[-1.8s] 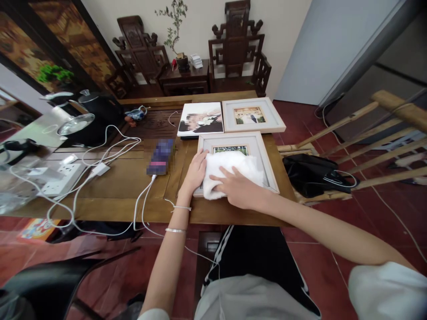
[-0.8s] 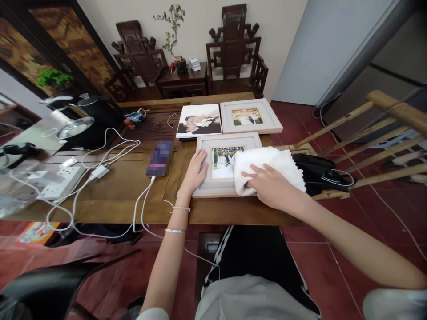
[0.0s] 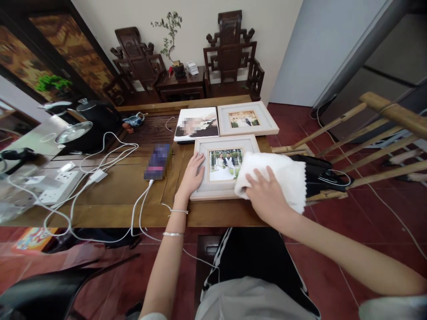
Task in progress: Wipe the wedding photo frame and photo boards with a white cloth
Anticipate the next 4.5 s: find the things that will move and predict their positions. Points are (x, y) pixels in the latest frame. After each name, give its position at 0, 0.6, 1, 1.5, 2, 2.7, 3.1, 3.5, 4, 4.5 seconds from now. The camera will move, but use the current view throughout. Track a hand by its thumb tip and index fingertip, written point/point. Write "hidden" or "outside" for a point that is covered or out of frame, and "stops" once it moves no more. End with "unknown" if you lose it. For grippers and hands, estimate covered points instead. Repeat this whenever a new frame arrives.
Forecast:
white cloth: (272, 179) (245, 138) (245, 160) (243, 162) (244, 152) (242, 153) (242, 151) (248, 182) (242, 141) (245, 182)
right hand: (251, 192)/(244, 194) (246, 152)/(230, 147) (245, 178)/(229, 175) (248, 180)/(225, 175) (244, 168)/(228, 165) (245, 168)/(224, 163) (241, 168)/(225, 164) (251, 200)/(229, 198) (240, 156)/(224, 151) (244, 199)/(225, 199)

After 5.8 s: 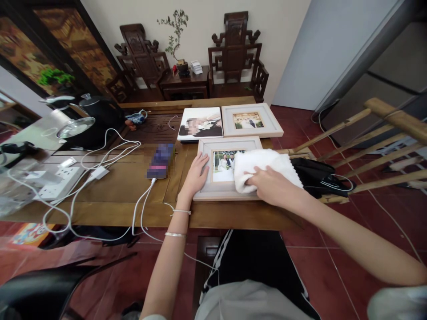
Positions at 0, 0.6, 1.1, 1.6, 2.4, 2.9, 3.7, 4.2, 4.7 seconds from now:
white cloth: (266, 171) (262, 166) (250, 159) (249, 156) (246, 142) (252, 172) (235, 142) (244, 191) (232, 153)
right hand: (260, 184)/(246, 186) (258, 183)/(243, 178) (254, 175)/(234, 171) (248, 171)/(233, 165) (247, 158)/(230, 150) (253, 189)/(231, 186) (233, 159)/(217, 154) (246, 205)/(224, 208) (232, 167)/(214, 164)

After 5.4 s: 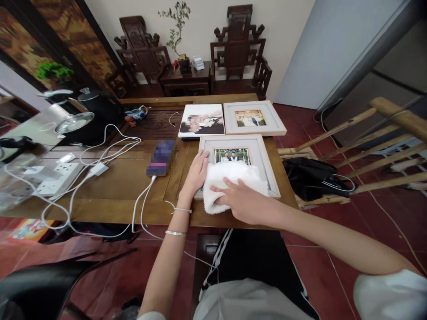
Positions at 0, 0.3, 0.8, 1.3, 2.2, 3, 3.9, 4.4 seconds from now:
white cloth: (234, 186) (229, 164) (241, 142) (271, 163) (263, 156) (248, 129) (250, 168) (248, 146)
right hand: (237, 202)/(213, 204) (224, 179)/(210, 180) (234, 152)/(224, 149) (264, 180)/(251, 177) (257, 171)/(242, 166) (254, 149)/(232, 140) (256, 185)/(231, 179) (247, 161)/(230, 155)

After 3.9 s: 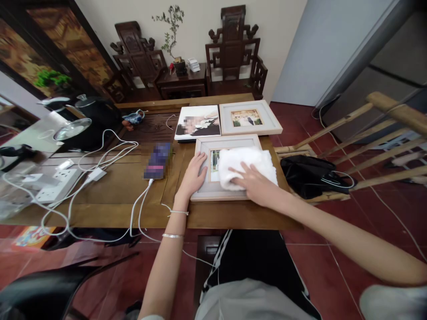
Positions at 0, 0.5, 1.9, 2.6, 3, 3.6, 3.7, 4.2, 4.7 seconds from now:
white cloth: (247, 169) (244, 146) (249, 170) (240, 135) (241, 166) (234, 155) (234, 144) (240, 175) (225, 162)
left hand: (206, 167)/(209, 156) (206, 167)/(209, 156) (207, 167)/(209, 156) (207, 167)/(209, 156) (207, 167)/(209, 156) (206, 167)/(209, 156) (207, 167)/(209, 156) (207, 166)/(209, 156) (202, 159)/(204, 149)
right hand: (253, 185)/(229, 180) (244, 161)/(227, 156) (250, 185)/(228, 184) (239, 153)/(221, 146) (242, 182)/(220, 181) (233, 170)/(214, 166) (231, 159)/(215, 154) (238, 190)/(217, 190) (218, 177)/(208, 179)

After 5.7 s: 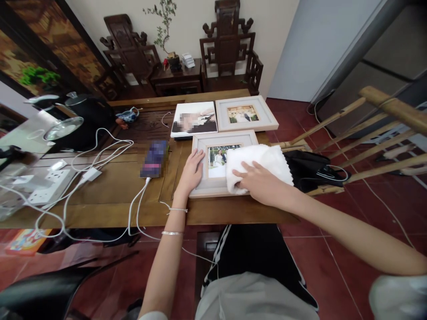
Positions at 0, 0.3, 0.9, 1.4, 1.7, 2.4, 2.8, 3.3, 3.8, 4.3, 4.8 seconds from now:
white cloth: (258, 169) (230, 172) (282, 165) (266, 136) (280, 169) (262, 136) (272, 162) (230, 131) (255, 133) (256, 174) (218, 143)
left hand: (201, 163)/(207, 153) (201, 163)/(207, 153) (203, 163)/(207, 154) (202, 163)/(207, 154) (202, 164)/(207, 153) (203, 164)/(207, 154) (202, 164)/(207, 154) (203, 164)/(207, 154) (203, 164)/(208, 154) (204, 163)/(207, 153) (198, 157)/(196, 140)
right hand: (252, 185)/(237, 188) (220, 187)/(214, 190) (275, 180)/(262, 184) (259, 151)/(247, 150) (277, 189)/(260, 188) (258, 149)/(244, 146) (270, 179)/(252, 178) (233, 152)/(213, 145) (246, 146)/(237, 145) (256, 190)/(235, 187) (206, 159)/(198, 156)

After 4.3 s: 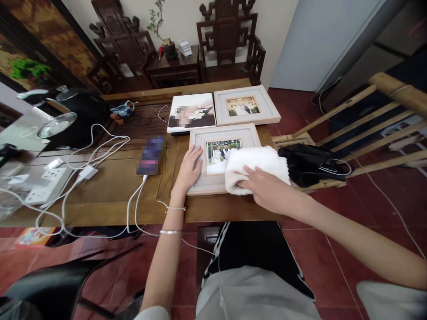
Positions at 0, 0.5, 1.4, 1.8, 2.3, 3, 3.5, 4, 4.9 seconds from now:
white cloth: (256, 170) (217, 138) (255, 137) (242, 172) (257, 181) (264, 186) (264, 186) (264, 186) (239, 170)
wooden frame with green garden wedding photo: (225, 156) (225, 156) (225, 156) (225, 157) (222, 160) (200, 114) (244, 88) (244, 101) (248, 95)
left hand: (202, 159)/(205, 149) (195, 154)/(193, 136) (203, 159)/(205, 150) (197, 159)/(191, 145) (197, 174)/(193, 169) (164, 139)/(166, 140) (219, 101)/(215, 102) unknown
right hand: (256, 187)/(234, 184) (205, 155)/(196, 151) (252, 152)/(234, 145) (250, 191)/(226, 193) (272, 199)/(261, 212) (290, 149)/(271, 151) (277, 98)/(279, 99) (273, 107)/(276, 108) (259, 171)/(265, 165)

